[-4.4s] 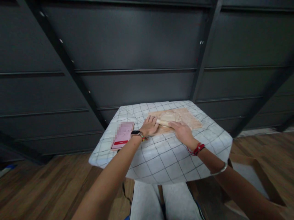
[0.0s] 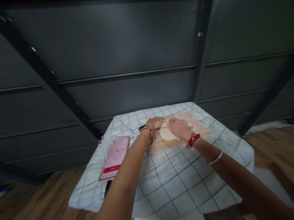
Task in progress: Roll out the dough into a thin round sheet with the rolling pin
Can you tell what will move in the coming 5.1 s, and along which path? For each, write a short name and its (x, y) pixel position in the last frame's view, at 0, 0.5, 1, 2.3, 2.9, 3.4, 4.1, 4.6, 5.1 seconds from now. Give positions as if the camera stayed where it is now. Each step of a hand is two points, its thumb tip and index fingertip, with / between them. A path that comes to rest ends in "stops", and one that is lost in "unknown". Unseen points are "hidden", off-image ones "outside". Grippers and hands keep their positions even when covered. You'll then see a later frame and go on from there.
wooden rolling pin: (165, 125) (169, 123) (168, 126) (158, 133) (172, 126) (172, 128) (169, 129) (166, 130) (165, 133)
right hand: (168, 124)/(171, 124) (174, 118)/(173, 121) (174, 128)/(175, 128) (166, 141)/(161, 135) (178, 130)/(179, 130) (179, 133)/(180, 134) (178, 140)/(175, 134) (174, 145)/(170, 136) (171, 149)/(166, 141)

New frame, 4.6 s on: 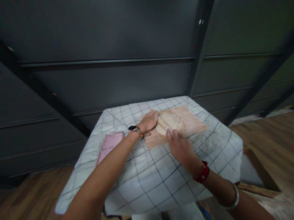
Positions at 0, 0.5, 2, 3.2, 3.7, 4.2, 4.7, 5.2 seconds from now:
wooden rolling pin: (163, 125) (162, 128) (166, 129) (169, 121) (168, 120) (167, 122) (167, 124) (166, 128)
left hand: (157, 116)/(160, 115) (155, 118)/(156, 116) (157, 119)/(159, 117) (157, 116)/(158, 114) (161, 113)/(159, 107) (161, 116)/(158, 108) (158, 121)/(156, 111) (153, 122)/(152, 124)
right hand: (173, 139)/(168, 131) (169, 144)/(164, 135) (176, 136)/(181, 136) (186, 124)/(181, 121) (180, 121)/(181, 122) (178, 125)/(182, 126) (177, 129)/(181, 129) (177, 135)/(180, 132)

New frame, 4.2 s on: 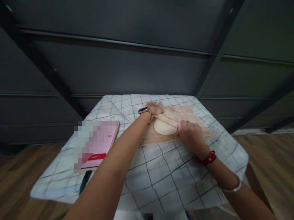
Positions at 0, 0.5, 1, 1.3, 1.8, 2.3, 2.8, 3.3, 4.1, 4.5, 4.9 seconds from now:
wooden rolling pin: (167, 120) (167, 123) (165, 127) (165, 132) (174, 118) (167, 118) (169, 121) (172, 124) (173, 131) (172, 114) (166, 115)
left hand: (162, 113)/(161, 103) (158, 118)/(158, 107) (153, 117)/(151, 120) (151, 120)/(147, 122) (161, 110)/(159, 107) (159, 107)/(158, 110) (162, 116)/(160, 114) (164, 119)/(163, 116) (168, 132)/(163, 123) (161, 109)/(160, 102) (158, 110)/(157, 108)
right hand: (179, 126)/(183, 127) (177, 130)/(181, 131) (176, 136)/(179, 134) (176, 145)/(178, 138) (187, 125)/(186, 119) (178, 113)/(179, 116) (181, 116)/(180, 119) (183, 122)/(183, 124) (185, 134)/(184, 131) (185, 118)/(183, 113) (174, 112)/(175, 115)

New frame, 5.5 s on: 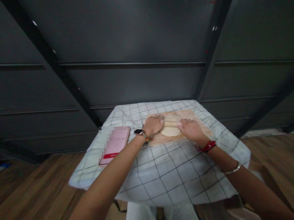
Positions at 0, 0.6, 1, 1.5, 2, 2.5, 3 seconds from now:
wooden rolling pin: (172, 124) (171, 130) (170, 133) (172, 122) (169, 118) (170, 116) (170, 119)
left hand: (161, 121)/(162, 120) (162, 133)/(162, 127) (162, 138)/(162, 129) (164, 118)/(163, 119) (165, 112)/(164, 114) (165, 112)/(163, 113) (164, 114)/(163, 116)
right hand: (178, 125)/(182, 125) (181, 135)/(185, 133) (182, 138)/(185, 135) (178, 123)/(181, 124) (174, 114)/(176, 116) (174, 113)/(174, 113) (173, 115)/(173, 117)

